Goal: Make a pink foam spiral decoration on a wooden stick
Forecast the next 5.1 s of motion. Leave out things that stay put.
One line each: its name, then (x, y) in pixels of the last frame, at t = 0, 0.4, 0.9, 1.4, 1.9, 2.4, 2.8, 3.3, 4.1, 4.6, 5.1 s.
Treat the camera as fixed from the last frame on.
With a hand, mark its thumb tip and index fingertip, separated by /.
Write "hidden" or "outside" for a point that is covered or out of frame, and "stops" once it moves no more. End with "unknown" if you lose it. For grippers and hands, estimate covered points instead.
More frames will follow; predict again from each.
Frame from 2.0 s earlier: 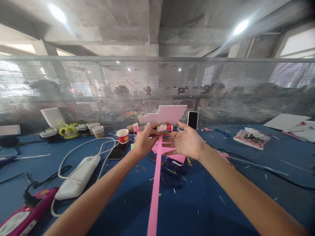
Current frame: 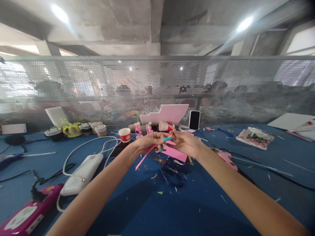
pink foam strip: (147, 155) (140, 152) (151, 148) (157, 152) (171, 162) (158, 156) (157, 149) (154, 143) (160, 147) (168, 161) (169, 166)
left hand: (168, 141)/(162, 143) (162, 148)/(156, 147) (159, 148)/(155, 149) (161, 146)/(159, 148) (175, 150)/(169, 149) (160, 147)/(162, 147) (154, 145)/(156, 142) (148, 139)/(151, 141) (167, 151)/(168, 149) (167, 156)/(171, 158) (169, 157)/(172, 157)
right hand: (170, 130)/(173, 132) (166, 135)/(169, 139) (162, 142)/(162, 151) (166, 134)/(163, 141) (172, 135)/(172, 135) (170, 141)/(168, 143) (163, 153)/(163, 156) (166, 152)/(166, 156) (176, 144)/(169, 145) (176, 143)/(166, 153) (170, 148)/(166, 147)

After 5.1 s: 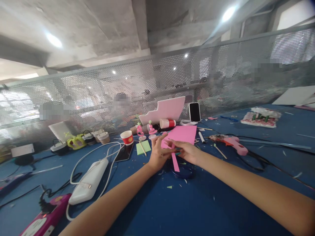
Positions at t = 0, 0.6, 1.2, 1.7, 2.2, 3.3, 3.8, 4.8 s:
pink foam strip: (174, 159) (165, 138) (164, 142) (170, 147) (181, 159) (170, 147) (166, 145) (171, 149)
left hand: (173, 151)/(176, 150) (161, 145)/(166, 141) (163, 142)/(163, 143) (168, 147)/(170, 147) (172, 153)/(176, 154) (166, 148)/(167, 149) (164, 147)/(165, 145) (167, 148)/(165, 154)
right hand: (172, 141)/(169, 141) (171, 144)/(170, 142) (166, 156)/(166, 152) (182, 128)/(170, 147) (169, 148)/(169, 150) (171, 137)/(172, 145) (168, 146)/(172, 152) (171, 136)/(169, 150)

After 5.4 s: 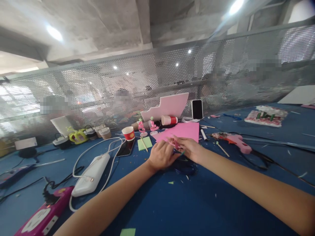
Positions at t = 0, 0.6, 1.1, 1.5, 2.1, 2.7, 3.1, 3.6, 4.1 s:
pink foam strip: (172, 140) (174, 138) (173, 141) (175, 141) (179, 141) (177, 137) (175, 137) (175, 132) (174, 129)
left hand: (180, 154)/(175, 149) (180, 144)/(175, 138) (175, 146)/(176, 140) (180, 154)/(187, 154) (178, 145)/(181, 138) (177, 139)/(179, 131) (173, 133)/(175, 129) (177, 133)/(180, 129) (179, 132)/(182, 126)
right hand: (171, 137)/(171, 139) (170, 139)/(169, 136) (178, 130)/(174, 143) (182, 125)/(167, 147) unknown

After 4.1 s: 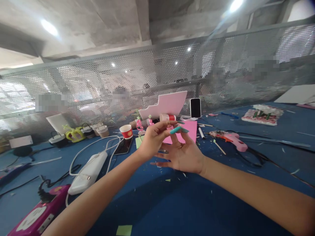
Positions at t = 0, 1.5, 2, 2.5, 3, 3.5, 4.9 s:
pink foam strip: (171, 127) hidden hidden hidden hidden (180, 151) (165, 131)
left hand: (176, 130)/(179, 124) (182, 144)/(183, 152) (182, 140)/(182, 147) (183, 145)/(179, 151) (183, 145)/(182, 151) (188, 158)/(190, 156) (170, 129)/(167, 130)
right hand: (178, 129)/(172, 133) (172, 138)/(162, 148) (173, 137)/(167, 145) (171, 139)/(158, 147) (171, 138)/(162, 146) (179, 126)/(180, 147) (182, 123)/(165, 132)

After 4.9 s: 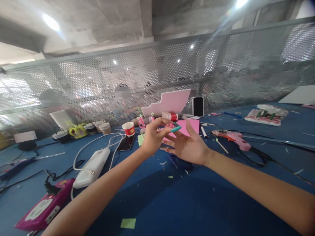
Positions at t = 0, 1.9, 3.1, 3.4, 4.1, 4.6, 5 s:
left hand: (174, 126)/(171, 127) (173, 128)/(173, 124) (173, 129)/(175, 120) (177, 134)/(180, 127) (171, 132)/(172, 122) (169, 135)/(171, 128) (168, 134)/(170, 127)

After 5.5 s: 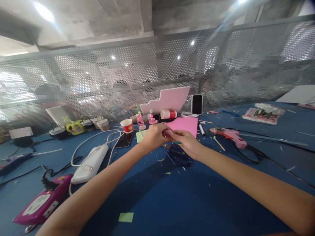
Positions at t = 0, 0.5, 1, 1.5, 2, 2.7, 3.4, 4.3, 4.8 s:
pink foam strip: (169, 132) (171, 131) (173, 126) (173, 129) (174, 133) (171, 131) (168, 134) stops
left hand: (172, 138)/(171, 133) (172, 136)/(174, 130) (164, 124)/(168, 124) (168, 127)/(169, 128) (173, 130)/(175, 135) (173, 137)/(171, 134) (162, 129)/(163, 134) (165, 131)/(164, 136) (166, 132)/(169, 139)
right hand: (169, 133)/(167, 135) (174, 128)/(175, 131) (177, 126)/(177, 127) (176, 126)/(177, 130) (173, 130)/(177, 136) (174, 127)/(176, 134) (173, 134)/(173, 136) (174, 133)/(176, 136) (174, 132)/(174, 132)

